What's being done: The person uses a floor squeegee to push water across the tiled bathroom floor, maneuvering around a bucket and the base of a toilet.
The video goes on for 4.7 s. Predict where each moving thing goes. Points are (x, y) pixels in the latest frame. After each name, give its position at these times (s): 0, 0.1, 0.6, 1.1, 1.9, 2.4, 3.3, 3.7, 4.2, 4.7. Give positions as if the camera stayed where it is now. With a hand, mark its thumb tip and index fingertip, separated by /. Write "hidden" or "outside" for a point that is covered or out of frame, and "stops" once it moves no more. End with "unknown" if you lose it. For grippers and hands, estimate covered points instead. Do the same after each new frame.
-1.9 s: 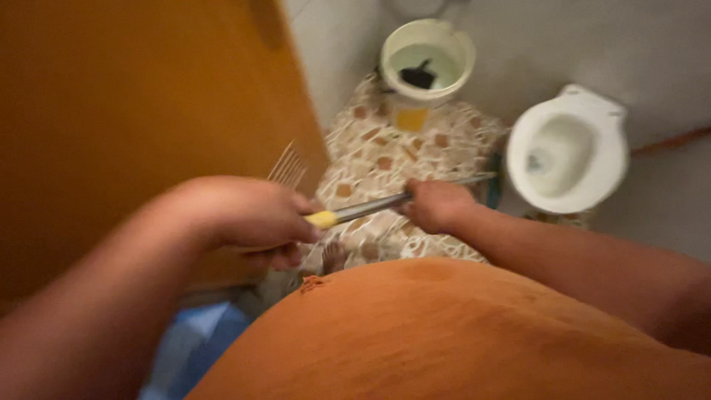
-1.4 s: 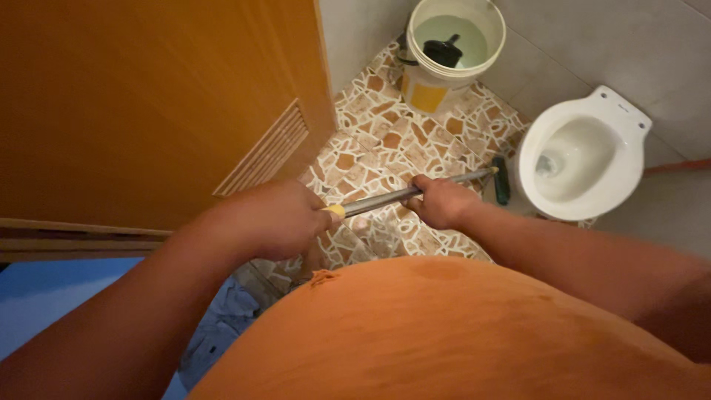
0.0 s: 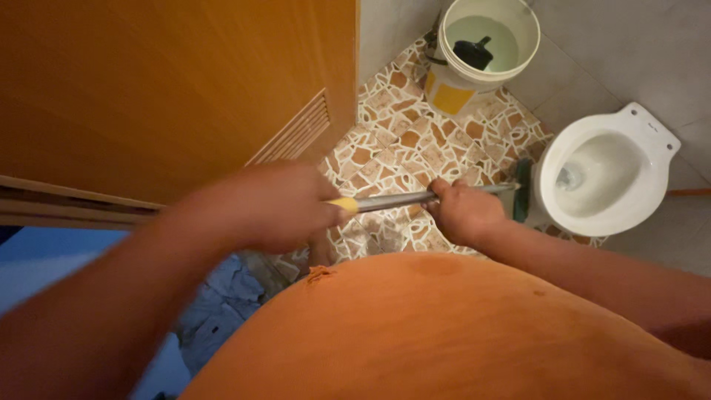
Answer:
long-handled green floor squeegee with metal pole and yellow grip: (420, 198) (429, 203) (425, 200) (423, 197) (420, 194) (437, 199) (435, 179) (452, 184) (466, 181) (448, 179)
left hand: (349, 217)/(330, 219) (372, 223)/(352, 224) (359, 224)/(342, 223) (361, 210)/(331, 216) (340, 188)/(317, 197) (370, 201)/(356, 198) (368, 205)/(362, 200) (398, 202)/(402, 198) (413, 198)/(418, 193) (371, 182)/(387, 179)
right hand: (428, 205)/(437, 197) (431, 207)/(438, 198) (430, 205)/(438, 198) (429, 207)/(435, 200) (430, 208)/(434, 196) (440, 209)/(445, 203) (446, 188)/(452, 181) (439, 194)/(456, 178) (456, 187)/(472, 169) (462, 218)/(472, 217)

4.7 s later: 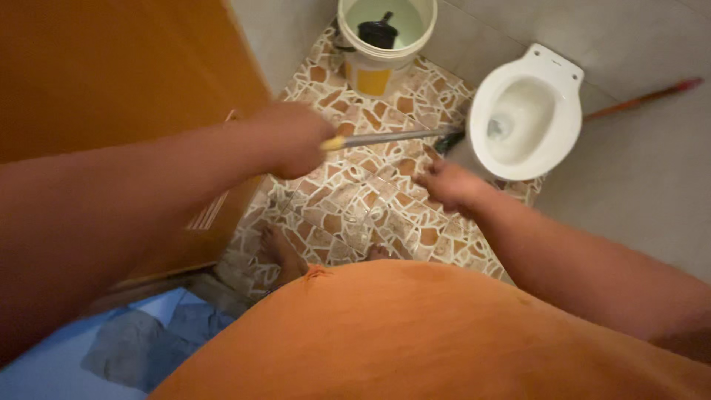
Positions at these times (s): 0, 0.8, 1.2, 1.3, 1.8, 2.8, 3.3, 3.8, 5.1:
long-handled green floor squeegee with metal pole and yellow grip: (389, 137) (387, 135) (360, 174) (359, 181) (370, 195) (389, 205) (390, 182) (400, 190) (405, 187)
left hand: (313, 154)/(330, 149) (321, 157)/(328, 150) (277, 202)/(292, 191) (285, 207)/(289, 198) (309, 228)/(289, 229) (331, 213)/(316, 231) (305, 182)/(253, 220) (327, 213)/(303, 231) (318, 214)/(314, 211)
right hand: (417, 178)/(428, 177) (442, 215)/(440, 219) (439, 199)/(440, 208) (435, 212)/(438, 218) (413, 198)/(411, 205) (412, 216)/(418, 217) (398, 189)/(412, 173) (410, 197)/(414, 176) (405, 192)/(418, 184)

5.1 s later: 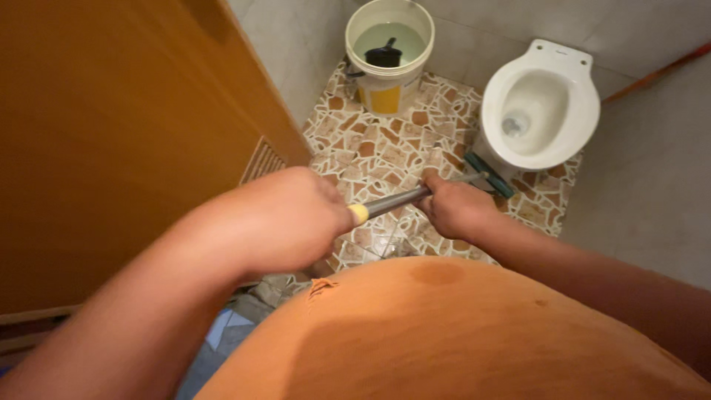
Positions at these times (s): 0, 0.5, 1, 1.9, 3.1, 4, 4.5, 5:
long-handled green floor squeegee with metal pole and yellow grip: (413, 196) (418, 202) (406, 170) (383, 171) (372, 190) (317, 205) (304, 226) (404, 182)
left hand: (335, 233)/(332, 231) (365, 220)/(339, 233) (349, 201)/(336, 217) (287, 187)/(287, 213) (302, 222)/(296, 226) (196, 257)/(216, 255) (122, 270)/(158, 259) (286, 207)/(304, 217)
right hand: (417, 201)/(429, 190) (420, 207)/(425, 198) (421, 173)/(425, 164) (418, 182)/(417, 164) (390, 195)/(402, 186) (352, 207)/(356, 188) (334, 232)/(349, 214) (421, 185)/(435, 173)

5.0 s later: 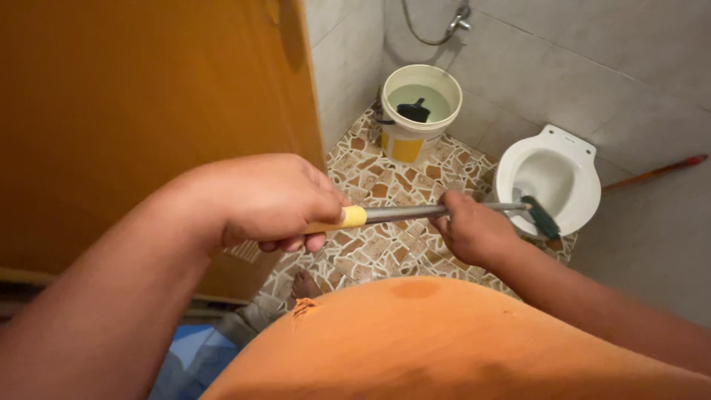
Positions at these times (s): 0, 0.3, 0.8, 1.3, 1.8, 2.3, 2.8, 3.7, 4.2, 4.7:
long-handled green floor squeegee with metal pole and yellow grip: (424, 211) (469, 209) (493, 217) (475, 202) (480, 187) (489, 179) (485, 178) (483, 179) (480, 169) (477, 168)
left hand: (336, 212)/(344, 225) (378, 215)/(381, 220) (448, 212)/(436, 228) (405, 183)/(402, 211) (411, 177)/(404, 171) (427, 153)/(410, 157) (429, 141)/(406, 146) (422, 153)/(411, 157) (422, 147)/(407, 150) (426, 161)/(413, 159)
right hand: (432, 219)/(444, 211) (476, 214)/(485, 211) (497, 223)/(502, 215) (483, 215)/(500, 209) (478, 202)/(487, 198) (484, 197)/(493, 188) (476, 199)/(485, 195) (482, 201)/(488, 195) (477, 190)/(486, 182) (469, 185)/(475, 179)

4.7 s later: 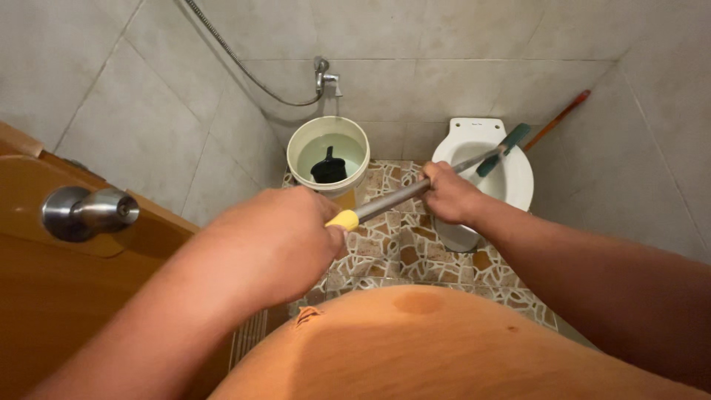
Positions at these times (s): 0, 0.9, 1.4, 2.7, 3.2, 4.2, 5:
long-handled green floor squeegee with metal pole and yellow grip: (413, 190) (419, 196) (437, 190) (479, 291) (551, 323) (523, 304) (432, 254)
left hand: (345, 239)/(336, 234) (356, 237)/(350, 232) (351, 187)/(347, 185) (463, 355)/(442, 355) outside outside (350, 292)/(328, 289)
right hand: (421, 196)/(425, 187) (417, 204)/(424, 198) (430, 222)/(446, 194) (484, 318)/(473, 324) outside (533, 320)/(523, 336) (463, 299)/(449, 319)

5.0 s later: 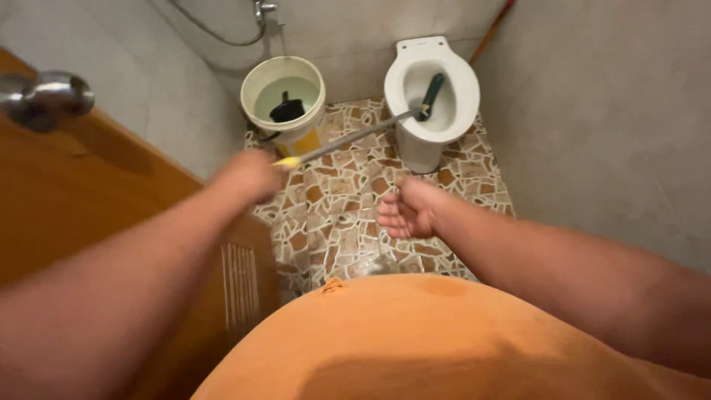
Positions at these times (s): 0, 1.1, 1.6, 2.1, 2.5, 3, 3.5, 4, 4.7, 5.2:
long-handled green floor squeegee with metal pole and yellow grip: (355, 136) (352, 68) (280, 7) outside outside outside outside outside outside outside
left hand: (284, 176)/(266, 180) (278, 35)/(260, 31) outside outside outside outside outside outside outside outside
right hand: (396, 181)/(385, 201) (362, 106)/(380, 92) (307, 47)/(326, 61) (283, 29)/(306, 43) (283, 23)/(307, 31) (281, 26)/(304, 33) (284, 26)/(306, 32) (290, 28)/(308, 25) (276, 7)/(296, 15) (289, 33)/(306, 35)

